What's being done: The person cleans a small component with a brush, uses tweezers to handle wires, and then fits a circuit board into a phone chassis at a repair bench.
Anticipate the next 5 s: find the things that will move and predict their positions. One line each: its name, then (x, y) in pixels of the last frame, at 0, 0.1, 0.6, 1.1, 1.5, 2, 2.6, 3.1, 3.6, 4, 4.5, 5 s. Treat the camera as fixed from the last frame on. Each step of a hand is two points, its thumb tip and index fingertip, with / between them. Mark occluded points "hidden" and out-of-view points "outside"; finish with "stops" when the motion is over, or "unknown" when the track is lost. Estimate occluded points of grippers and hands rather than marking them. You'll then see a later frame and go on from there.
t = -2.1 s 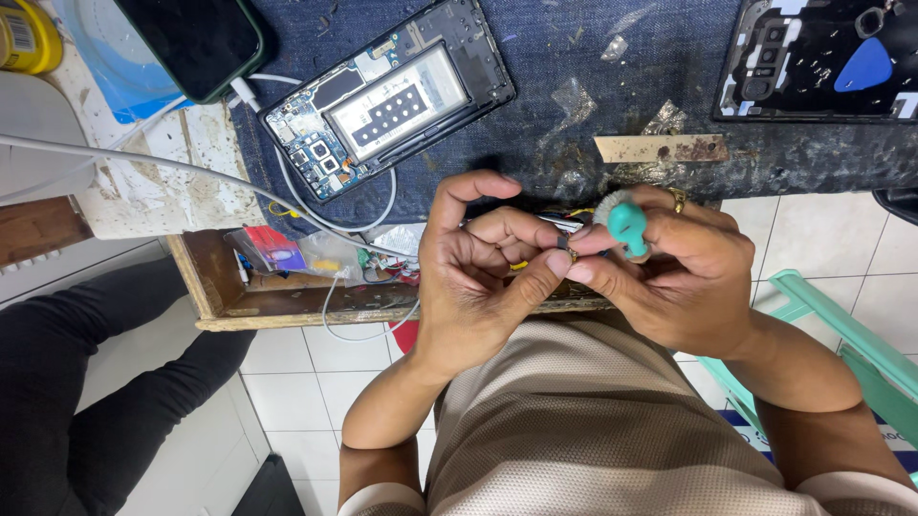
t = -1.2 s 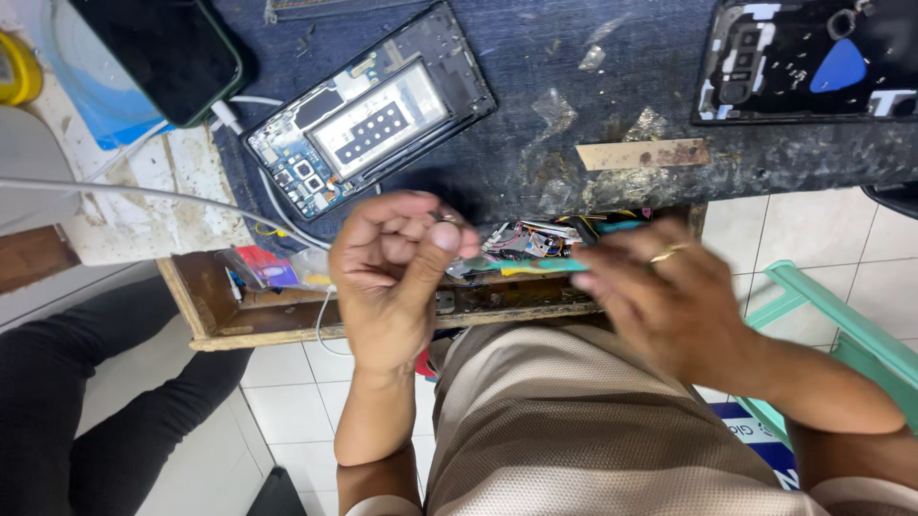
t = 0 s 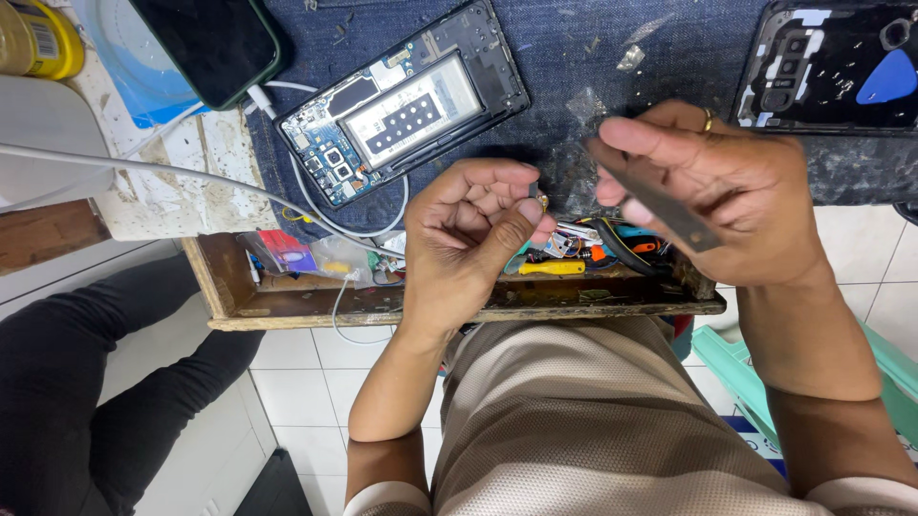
flat metal blade: (653, 195) (681, 189) (643, 206) (641, 210) (640, 208) (629, 243) (633, 238) (632, 238) (631, 239) (630, 239) (638, 238) (638, 247)
right hand: (636, 200)/(618, 130) (627, 238)/(623, 141) (591, 202)/(599, 183) (585, 208)/(597, 188) (587, 206)/(599, 187) (580, 226)/(605, 215) (581, 218)/(607, 212) (580, 218)/(605, 212) (582, 220)/(604, 217) (581, 220)/(603, 213) (589, 215)/(614, 211) (591, 237)/(616, 222)

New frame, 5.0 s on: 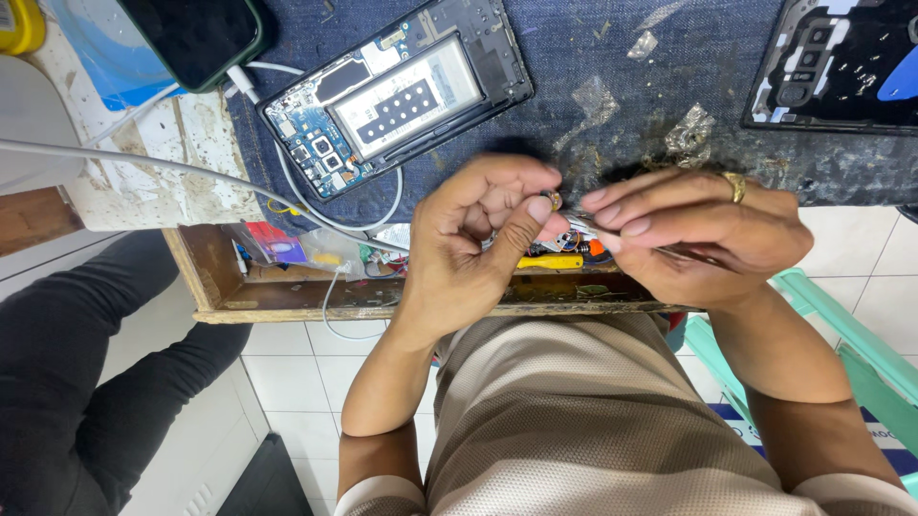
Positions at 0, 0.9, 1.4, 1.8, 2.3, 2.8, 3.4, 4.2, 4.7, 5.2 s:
flat metal blade: (653, 245) (647, 247) (629, 258) (626, 257) (626, 255) (626, 256) (626, 257) (657, 209) stops
left hand: (543, 207)/(552, 182) (561, 228)/(565, 188) (560, 223)/(566, 194) (558, 221)/(563, 192) (559, 220)/(563, 187) (558, 220)/(563, 188) (558, 224)/(564, 189) (558, 222)/(556, 194) stops
right hand: (602, 233)/(631, 219) (587, 235)/(617, 221) (584, 257)/(606, 245) (582, 253)/(604, 240) (581, 252)/(604, 241) (584, 254)/(601, 242) (587, 256)/(603, 243) (603, 209)/(621, 187) stops

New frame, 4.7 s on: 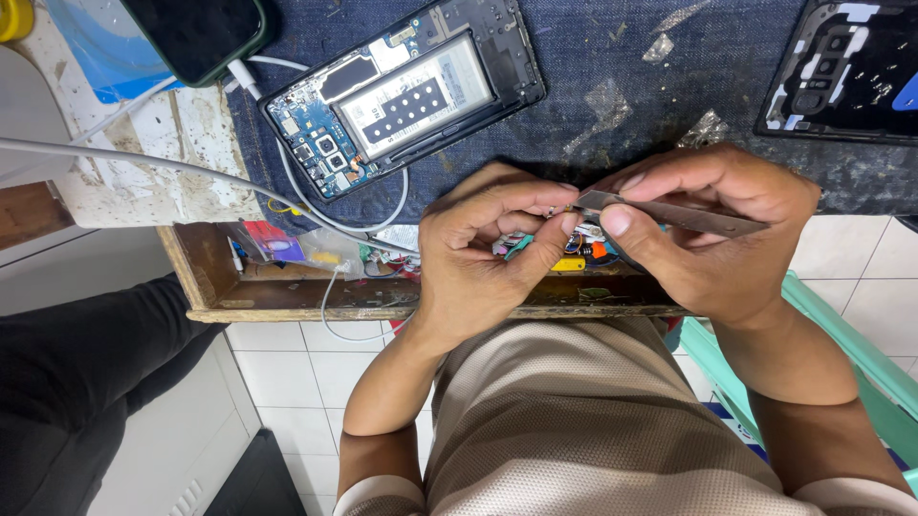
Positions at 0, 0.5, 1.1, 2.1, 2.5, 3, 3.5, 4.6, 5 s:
flat metal blade: (673, 215) (671, 216) (671, 214) (669, 214) (669, 212) (667, 214) (668, 213) (658, 237) (656, 237)
right hand: (614, 208)/(636, 189) (615, 211)/(637, 189) (617, 210)/(639, 192) (614, 207)/(633, 189) (614, 206)/(634, 187) (613, 210)/(633, 188) (612, 206)/(633, 185) (602, 218)/(629, 208) (598, 219)/(625, 210)

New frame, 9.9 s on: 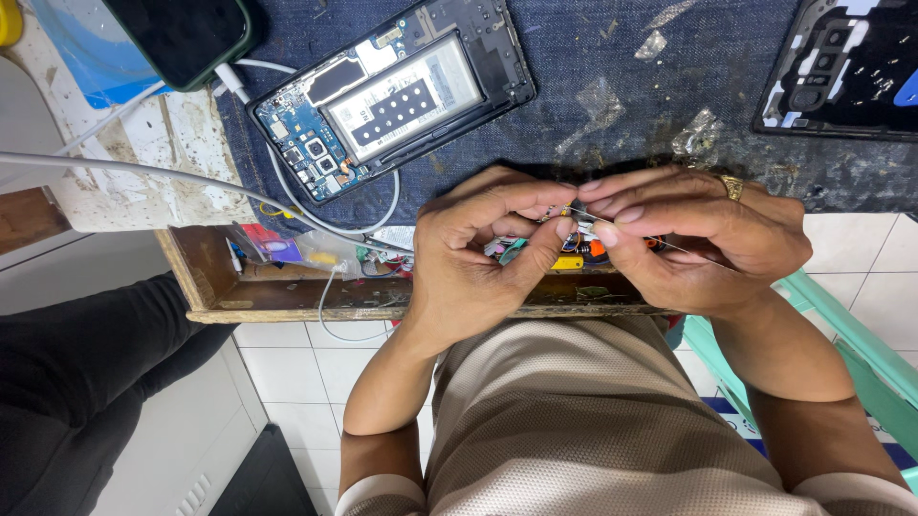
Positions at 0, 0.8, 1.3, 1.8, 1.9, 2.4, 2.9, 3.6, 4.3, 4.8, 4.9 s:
right hand: (596, 210)/(623, 210) (598, 205)/(628, 210) (595, 213)/(627, 214) (595, 212)/(628, 213) (594, 215)/(627, 216) (595, 213)/(627, 213) (582, 234)/(613, 226) (592, 220)/(626, 216) stops

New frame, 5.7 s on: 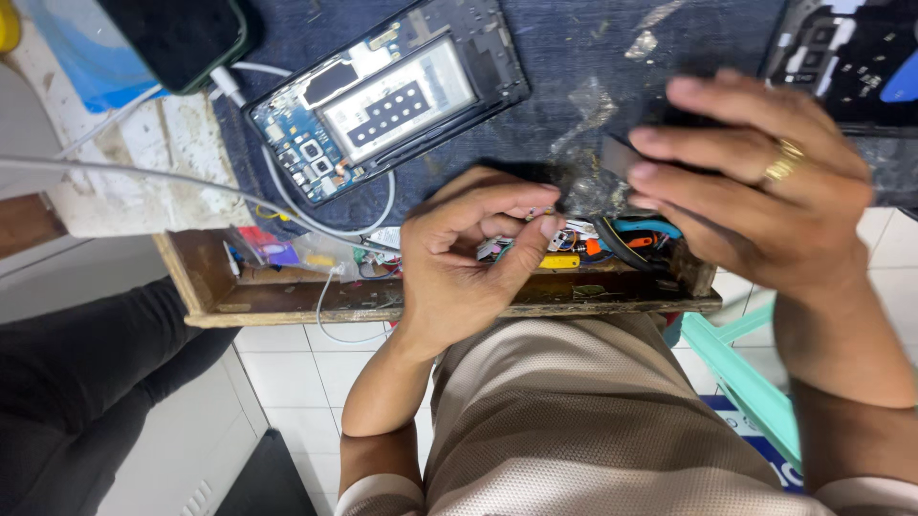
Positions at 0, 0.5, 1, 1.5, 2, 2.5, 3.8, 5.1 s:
teal toothbrush: (505, 251) (537, 228) (572, 339) (659, 221) (708, 215) (772, 177) (675, 227) (708, 298)
small phone flex component: (546, 212) (514, 212) (503, 211) (550, 223) (557, 236) (622, 253) (574, 229) (622, 260)
left hand: (551, 220)/(550, 193) (525, 220)/(520, 189) (511, 231)/(463, 203) (558, 254)/(497, 191) (567, 252)/(504, 184) (614, 278)/(570, 195) (575, 241)/(497, 167) (613, 277)/(560, 168)
right hand: (624, 202)/(639, 165) (592, 247)/(562, 211) (607, 350)/(604, 324) (685, 240)/(719, 225) (704, 232)/(754, 200) (645, 257)/(674, 165) (681, 234)/(697, 217) (644, 291)/(692, 241)

